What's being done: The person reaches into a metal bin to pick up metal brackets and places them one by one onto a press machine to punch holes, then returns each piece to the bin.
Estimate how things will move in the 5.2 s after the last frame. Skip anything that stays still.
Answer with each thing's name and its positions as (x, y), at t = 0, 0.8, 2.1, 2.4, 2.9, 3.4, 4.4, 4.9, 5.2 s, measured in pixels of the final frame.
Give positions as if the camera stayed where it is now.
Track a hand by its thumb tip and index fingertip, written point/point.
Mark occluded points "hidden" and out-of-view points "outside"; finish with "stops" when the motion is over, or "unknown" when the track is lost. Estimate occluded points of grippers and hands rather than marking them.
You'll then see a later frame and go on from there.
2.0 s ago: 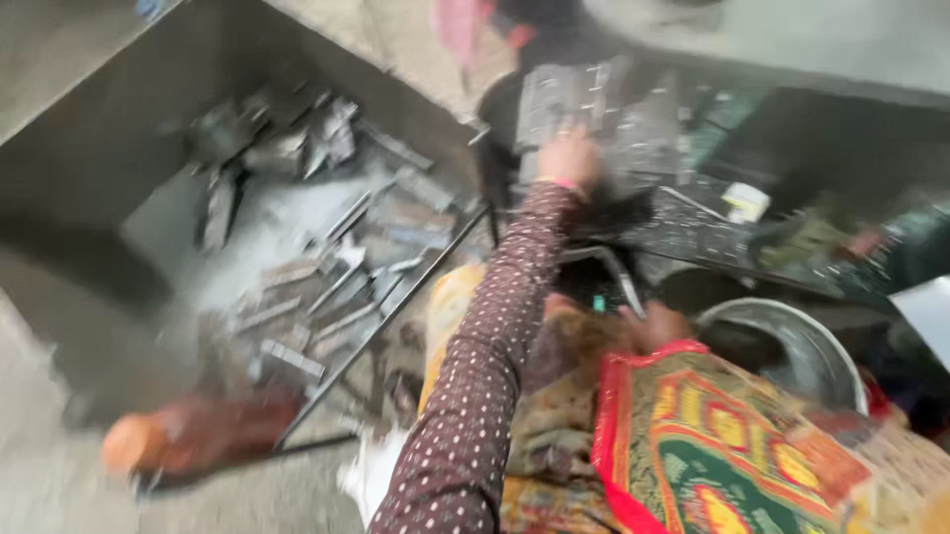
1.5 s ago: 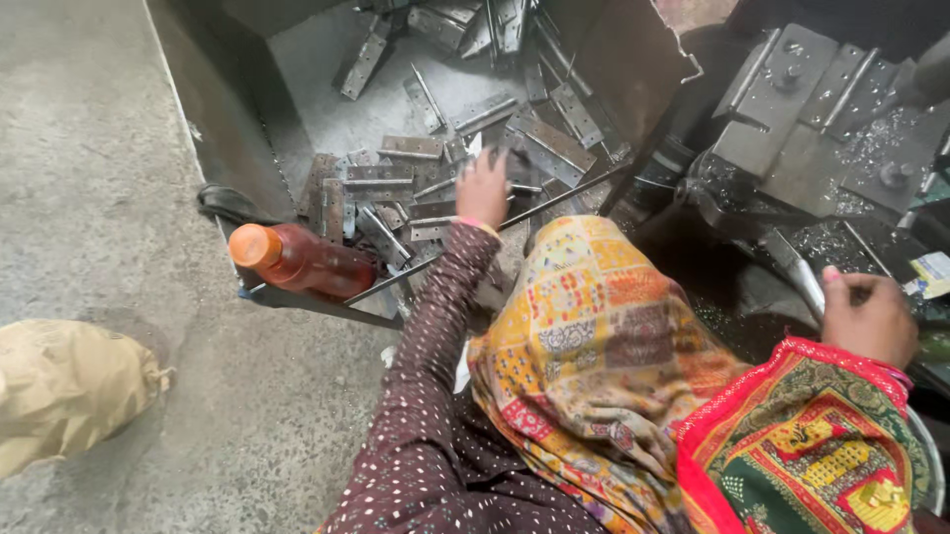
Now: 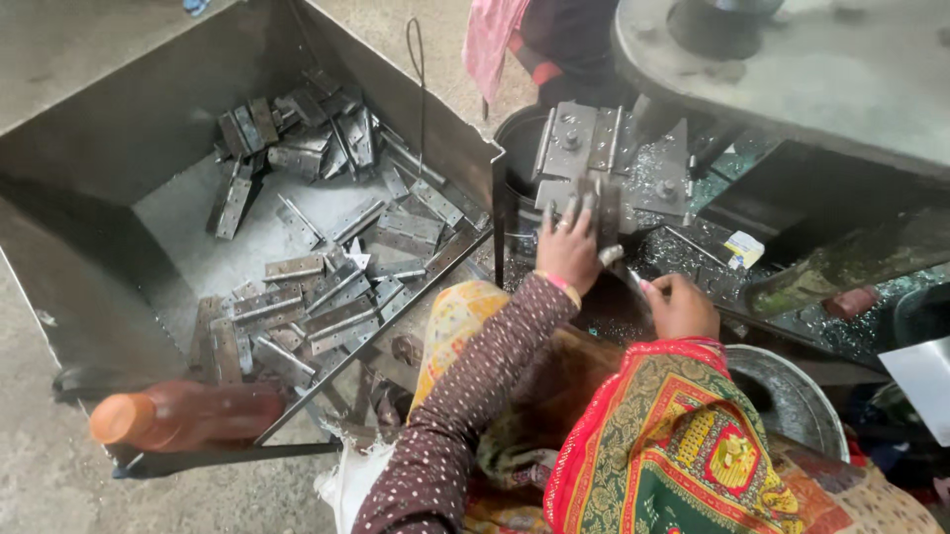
metal press lever handle: (632, 279) (621, 297) (620, 311) (626, 291) (624, 305) (622, 315) (622, 303) (635, 288) (650, 296)
steel hinge bracket: (597, 205) (606, 183) (601, 176) (601, 174) (607, 166) (606, 176) (601, 145) (604, 155) (627, 228)
left hand: (619, 248)/(590, 206) (626, 213)/(606, 195) (610, 208)/(603, 195) (605, 212)/(599, 198) (605, 215)/(604, 198) (602, 219)/(601, 201) (605, 193)/(599, 184) (602, 206)/(602, 193) (618, 257)/(620, 236)
right hand: (645, 285)/(657, 290) (630, 310)/(650, 309) (622, 337)/(647, 340) (625, 319)/(648, 325) (627, 336)/(646, 348) (620, 343)/(642, 357) (624, 333)/(644, 341) (651, 285)/(668, 294) (675, 275)/(697, 277)

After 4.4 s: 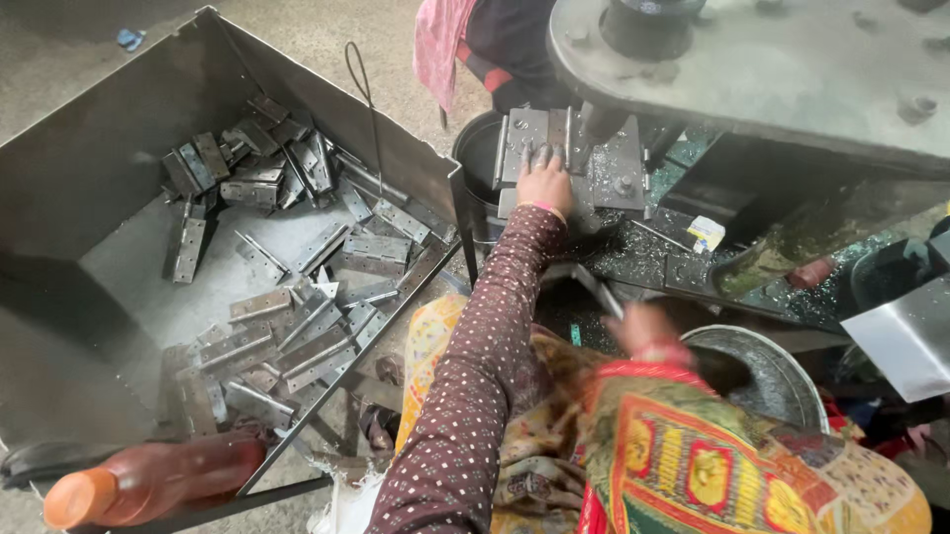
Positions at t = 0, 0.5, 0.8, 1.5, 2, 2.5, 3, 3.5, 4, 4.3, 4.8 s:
metal press lever handle: (600, 292) (609, 278) (623, 285) (621, 284) (616, 280) (605, 290) (600, 294) (598, 300) (600, 287) (602, 301) (631, 273)
steel hinge bracket: (561, 138) (567, 148) (600, 221) (560, 188) (575, 176) (575, 170) (566, 152) (565, 141) (560, 130) (551, 137) (573, 137)
left hand: (568, 187)/(562, 178) (567, 200)/(566, 186) (587, 251)/(586, 229) (551, 209)/(541, 180) (589, 214)/(573, 184) (572, 214)/(570, 188) (566, 199)/(563, 177) (571, 185)/(568, 168) (564, 183)/(560, 174) (554, 188)/(554, 176) (353, 338)/(331, 314)
right hand: (605, 322)/(626, 328) (623, 273)/(641, 280) (645, 262)/(666, 262) (647, 262)/(668, 260) (627, 269)/(647, 275) (604, 321)/(626, 322) (602, 324)/(623, 334) (597, 324)/(616, 330) (601, 314)/(624, 325) (602, 324)/(628, 337) (642, 291)/(670, 306)

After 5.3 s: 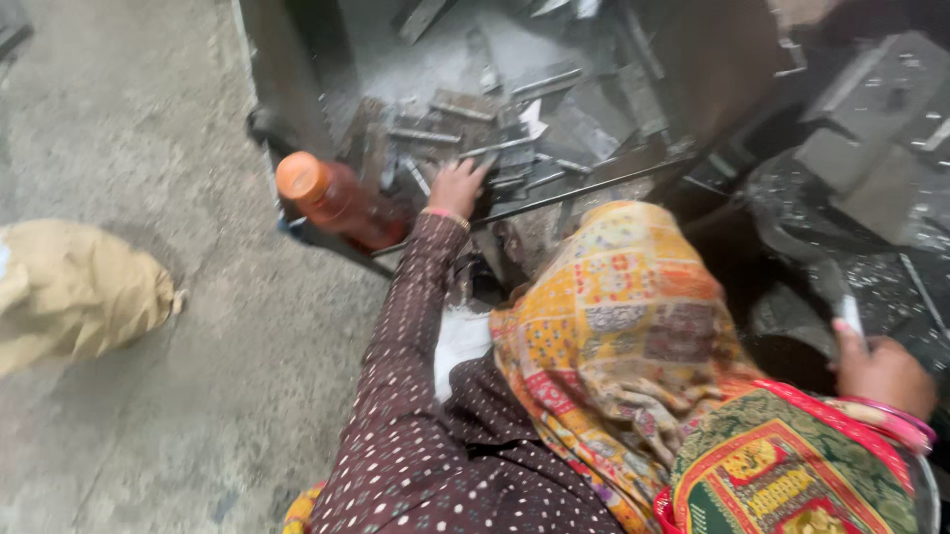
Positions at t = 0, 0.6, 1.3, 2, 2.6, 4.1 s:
metal press lever handle: (845, 301) (815, 297) (798, 301) (815, 302) (810, 294) (860, 317)
steel hinge bracket: (494, 144) (870, 134) (918, 175) (924, 142) (940, 117) (931, 258)
left hand: (475, 189)/(488, 160) (777, 145)/(832, 97) (882, 213)/(871, 177) (874, 194)/(877, 163) (883, 178)/(883, 157) (885, 260)/(901, 244)
right hand: (841, 325)/(850, 365) (811, 315)/(827, 345) (777, 328)/(800, 351) (793, 326)/(809, 349) (787, 323)/(803, 341) (930, 320)/(937, 334)

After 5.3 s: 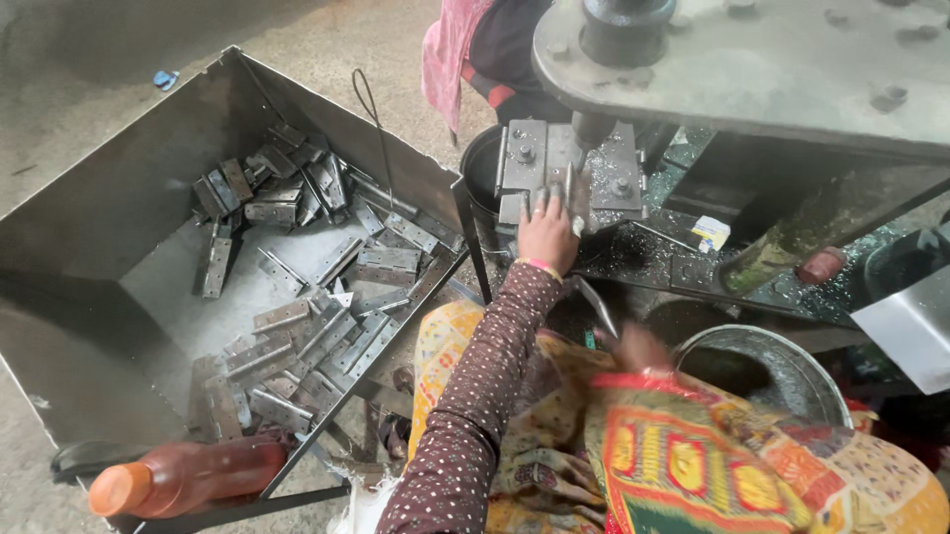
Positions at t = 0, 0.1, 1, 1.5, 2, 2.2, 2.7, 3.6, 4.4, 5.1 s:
metal press lever handle: (598, 306) (597, 311) (600, 286) (593, 295) (598, 309) (604, 301) (629, 280) (605, 276) stops
steel hinge bracket: (566, 190) (565, 194) (557, 170) (554, 155) (556, 146) (565, 149) (558, 142) stops
steel hinge bracket: (327, 334) (327, 334) (327, 334) (327, 334) (330, 322) (331, 318) (335, 306) (314, 317) (559, 193) (560, 186)
left hand: (566, 226)/(559, 199) (566, 228)/(558, 204) (559, 211)/(558, 196) (559, 203)/(558, 190) (559, 196)/(556, 189) (543, 209)/(541, 200) (366, 319)/(329, 299) (337, 339)/(335, 315) (568, 231)/(557, 216) (562, 226)/(557, 210)
right hand: (599, 321)/(627, 327) (597, 332)/(621, 340) (600, 310)/(621, 315) (597, 317)/(616, 326) (602, 334)/(625, 352) (618, 322)/(633, 329) (662, 289)/(677, 291) (619, 278)/(634, 282) (604, 293)/(624, 294) (606, 311)/(628, 312)

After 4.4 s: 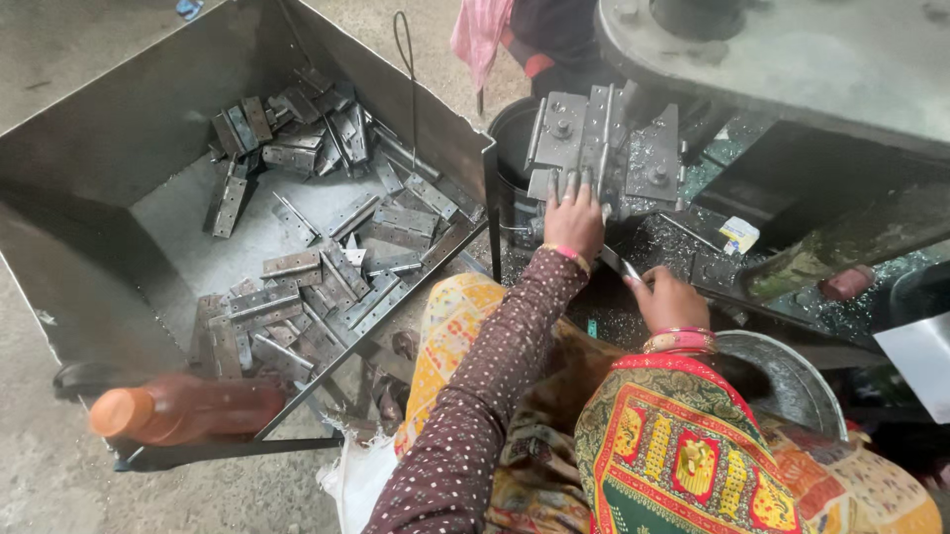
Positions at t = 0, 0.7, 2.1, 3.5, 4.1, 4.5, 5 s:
metal press lever handle: (622, 267) (624, 270) (623, 282) (649, 273) (638, 267) (639, 270) (623, 290)
steel hinge bracket: (594, 172) (595, 165) (596, 141) (627, 216) (587, 165) (605, 166) (604, 163)
left hand: (598, 213)/(588, 196) (592, 207)/(589, 190) (604, 186)/(594, 172) (602, 240)/(605, 222) (582, 210)/(580, 173) (608, 207)/(602, 174) (598, 202)/(596, 174)
right hand: (627, 281)/(647, 284) (625, 299)/(647, 302) (624, 311)/(647, 321) (666, 251)/(687, 255) (664, 251)/(684, 255) (653, 256)/(673, 260) (619, 320)/(642, 324)

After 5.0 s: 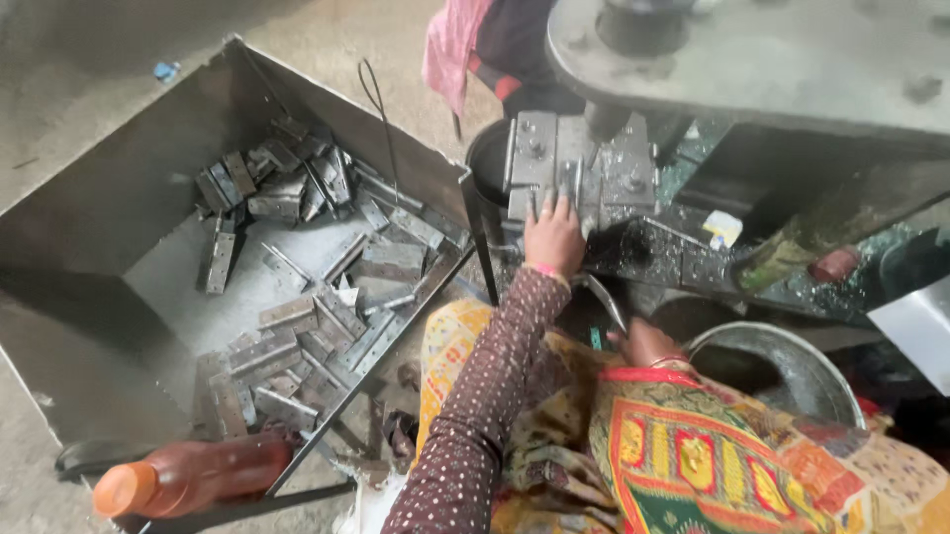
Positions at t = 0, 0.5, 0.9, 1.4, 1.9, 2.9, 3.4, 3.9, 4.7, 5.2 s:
metal press lever handle: (609, 303) (606, 311) (609, 290) (611, 284) (614, 299) (637, 279) (615, 282) (619, 281) (614, 279) (609, 299)
steel hinge bracket: (572, 185) (564, 174) (564, 157) (565, 145) stops
steel hinge bracket: (392, 258) (392, 258) (392, 258) (392, 258) (393, 252) (395, 242) (466, 190) (552, 205) (573, 187) (568, 187)
left hand: (571, 222)/(566, 196) (568, 209)/(564, 192) (575, 199)/(569, 189) (570, 196)/(568, 181) (562, 194)/(556, 189) (395, 277)/(404, 247) (465, 217)/(477, 182) (569, 241)/(537, 207) (579, 226)/(572, 205) (573, 225)/(566, 201)
right hand: (609, 333)/(631, 334) (609, 340)/(631, 344) (613, 324)/(636, 325) (616, 316)/(639, 318) (617, 325)/(643, 330) (655, 268)/(674, 276) (630, 275)/(647, 278) (629, 278)/(646, 282) (625, 284)/(644, 287) (612, 327)/(635, 333)

